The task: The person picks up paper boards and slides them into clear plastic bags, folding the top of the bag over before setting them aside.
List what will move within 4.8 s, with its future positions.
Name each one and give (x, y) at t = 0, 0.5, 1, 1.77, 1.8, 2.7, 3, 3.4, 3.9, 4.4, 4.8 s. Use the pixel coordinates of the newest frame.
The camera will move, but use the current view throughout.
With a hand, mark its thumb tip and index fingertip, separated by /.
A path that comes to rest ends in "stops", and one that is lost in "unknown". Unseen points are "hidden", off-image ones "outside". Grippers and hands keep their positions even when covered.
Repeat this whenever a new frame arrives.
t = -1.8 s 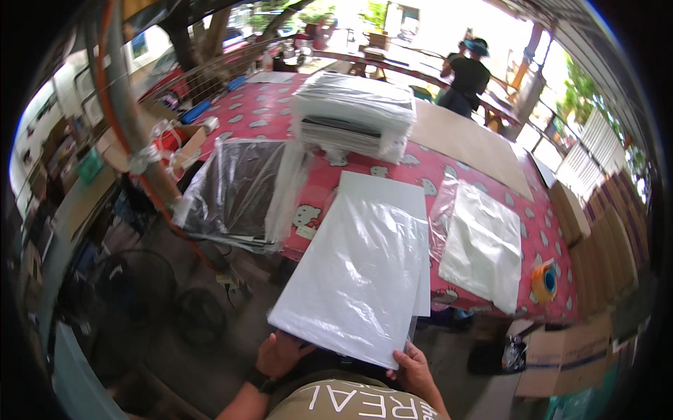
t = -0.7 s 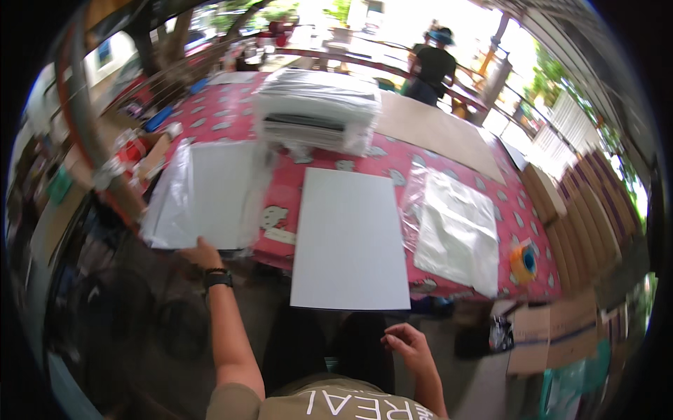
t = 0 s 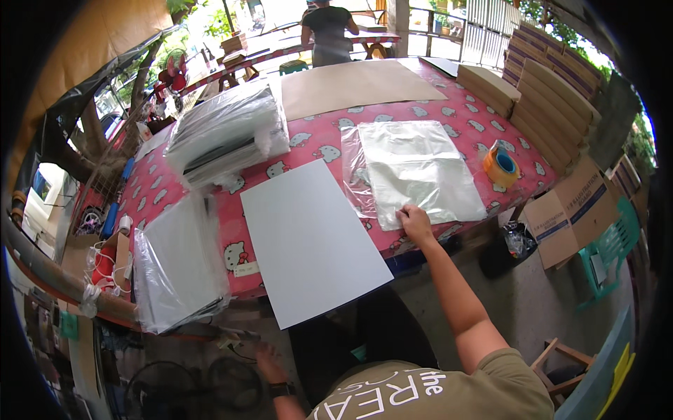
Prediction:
clear plastic bag: hidden (418, 175) (409, 256) (383, 336) (384, 338) (374, 350) (317, 352) (312, 349) (376, 319) (314, 334) (378, 311)
left hand: (265, 349)/(259, 341) (224, 336)/(218, 324) (376, 320)/(359, 279) (334, 314)/(345, 318) (334, 312)/(346, 317) (284, 339)/(299, 337) (216, 326)/(223, 313) (206, 331)/(212, 311) (287, 357)/(312, 352) (207, 336)/(223, 311) (273, 339)/(296, 328)
right hand: (395, 216)/(400, 215) (425, 188)/(424, 189) (356, 306)/(355, 296) (360, 304)/(361, 304) (363, 303)/(362, 303) (360, 355)/(360, 347) (387, 379)/(376, 377) (401, 365)/(379, 367) (430, 275)/(407, 276) (396, 322)/(379, 320) (430, 268)/(408, 263)

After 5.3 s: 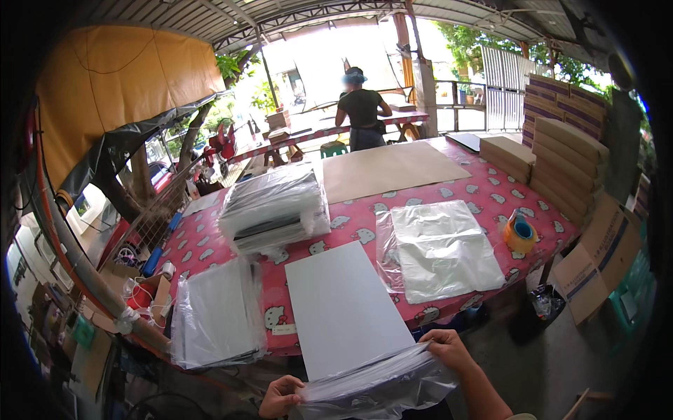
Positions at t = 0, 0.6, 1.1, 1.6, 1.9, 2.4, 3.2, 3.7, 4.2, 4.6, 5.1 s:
black-and-white paper board: (346, 310) (347, 312) (354, 337) (353, 334) (335, 257) (325, 245) (349, 304) (357, 364) (353, 352) (327, 342) (307, 339)
clear plastic bag: (373, 388) (367, 378) (376, 406) (365, 373) (335, 250) (319, 234) (351, 300) (358, 360) (353, 348) (330, 340) (309, 338)
left hand: (298, 397)/(300, 383) (310, 385)/(306, 371) (318, 414)/(315, 409) (258, 374)/(229, 335) (271, 303)/(266, 306) (258, 276)/(257, 284) (313, 380)/(314, 380) outside (304, 411)/(311, 415) (300, 397)/(306, 380) (279, 379)/(274, 374)
right hand: (425, 350)/(417, 343) (417, 350)/(417, 331) (428, 376)/(430, 377) (459, 299)/(450, 289) (417, 254)/(414, 253) (409, 233)/(407, 238) (431, 347)/(437, 349) (436, 380)/(432, 375) (424, 378)/(418, 368) (375, 387)/(373, 382) outside

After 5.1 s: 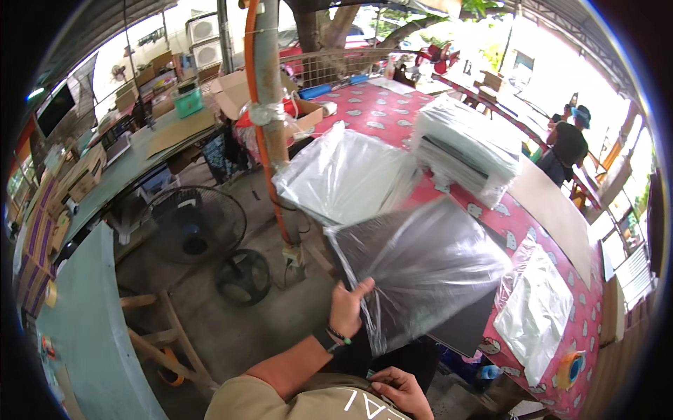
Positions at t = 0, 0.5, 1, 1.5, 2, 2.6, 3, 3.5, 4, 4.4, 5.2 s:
black-and-white paper board: (415, 271) (343, 181) (352, 179) stops
clear plastic bag: (415, 271) (345, 181) (352, 179) stops
left hand: (369, 281)/(367, 272) (333, 206)/(305, 207) (340, 202)/(311, 193) (345, 208)/(343, 206) (343, 211)/(343, 210) (345, 212)/(341, 213) (341, 210)/(338, 208) (343, 341)/(347, 338) (348, 330)/(351, 329) stops
right hand: (378, 383)/(375, 377) (405, 381)/(403, 372) (480, 354)/(480, 346) (504, 321)/(511, 320) (505, 323)/(507, 326) (509, 335)/(512, 334) (508, 322)/(510, 325) (503, 319)/(503, 320) (519, 321)/(526, 322) (511, 328)/(516, 325) (506, 322)/(504, 324)

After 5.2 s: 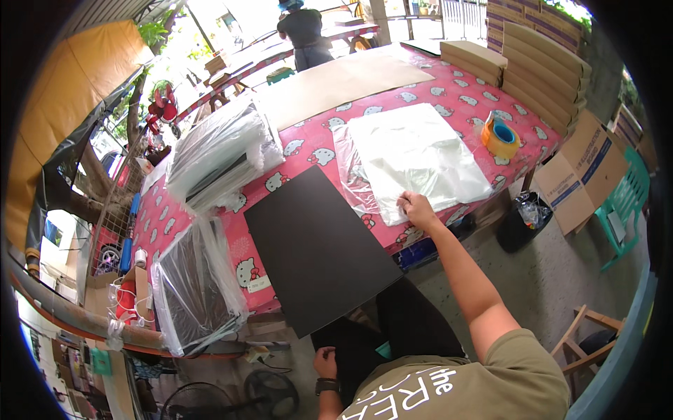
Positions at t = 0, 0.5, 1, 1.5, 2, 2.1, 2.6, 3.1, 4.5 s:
clear plastic bag: hidden (417, 163) (433, 190) (417, 350) (430, 360) (438, 355) (442, 344) (447, 339) (434, 299)
left hand: (333, 351)/(332, 349) (332, 350)/(332, 348) (347, 354)/(343, 347) (389, 363)/(389, 356) (380, 362)/(378, 358) (382, 358)/(383, 353) (392, 342)/(393, 340) (371, 319)/(357, 323) (370, 332)/(374, 331)
right hand: (399, 201)/(400, 203) (418, 194)/(414, 187) (412, 240)/(404, 239) (382, 359)/(374, 359) (387, 376)/(386, 358) (389, 365)/(390, 357) (400, 344)/(401, 343) (413, 335)/(412, 334) (378, 335)/(379, 328)

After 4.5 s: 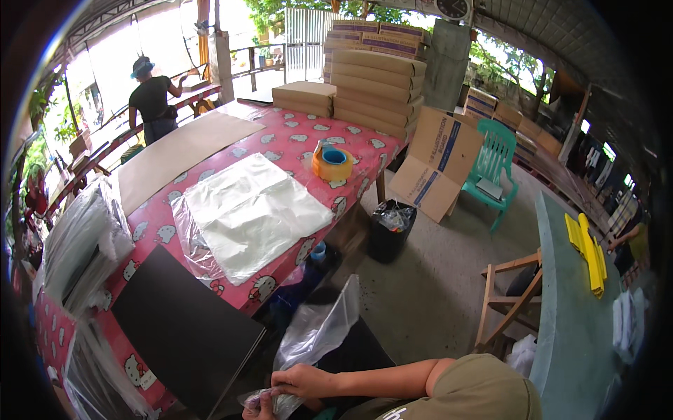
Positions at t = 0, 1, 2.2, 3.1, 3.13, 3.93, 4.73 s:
clear plastic bag: (313, 338) (297, 329) (287, 402) (300, 404) (309, 392) (269, 399) (245, 384)
left hand: (266, 392)/(271, 391) (268, 396)/(269, 391) outside/(261, 416) outside outside outside outside/(193, 416)
right hand: (276, 392)/(274, 385) (273, 386)/(274, 382) (291, 348)/(286, 356) (329, 339)/(307, 347) (322, 315)/(297, 326) (308, 349)/(294, 349) (272, 337)/(261, 317)

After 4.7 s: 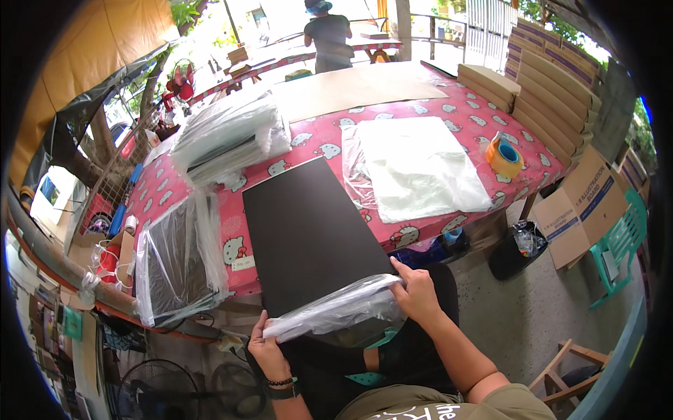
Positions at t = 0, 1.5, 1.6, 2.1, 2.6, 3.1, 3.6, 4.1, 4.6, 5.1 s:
black-and-white paper board: (316, 239) (297, 178) (294, 173) (290, 164) (313, 268) (344, 319) (344, 322) (343, 314) (284, 280) (173, 273)
clear plastic bag: (339, 310) (290, 170) (287, 164) (283, 160) (302, 248) (339, 308) (341, 314) (343, 311) (279, 280) (169, 273)
left hand: (273, 328)/(265, 313) (200, 237)/(200, 230) (213, 238)/(216, 238) (225, 229)/(235, 234) (259, 330)/(263, 343) (302, 400)/(305, 403) (309, 416)/(313, 419) outside/(328, 403) (273, 354)/(270, 343) (176, 308)/(176, 309)
right hand: (392, 282)/(392, 260) (394, 141)/(391, 142) (385, 153)/(385, 156) (378, 174)/(378, 178) (410, 289)/(411, 293) (436, 350)/(428, 341) (443, 333)/(437, 325) (420, 367)/(411, 362) (353, 404)/(345, 396) (366, 394)/(355, 381)

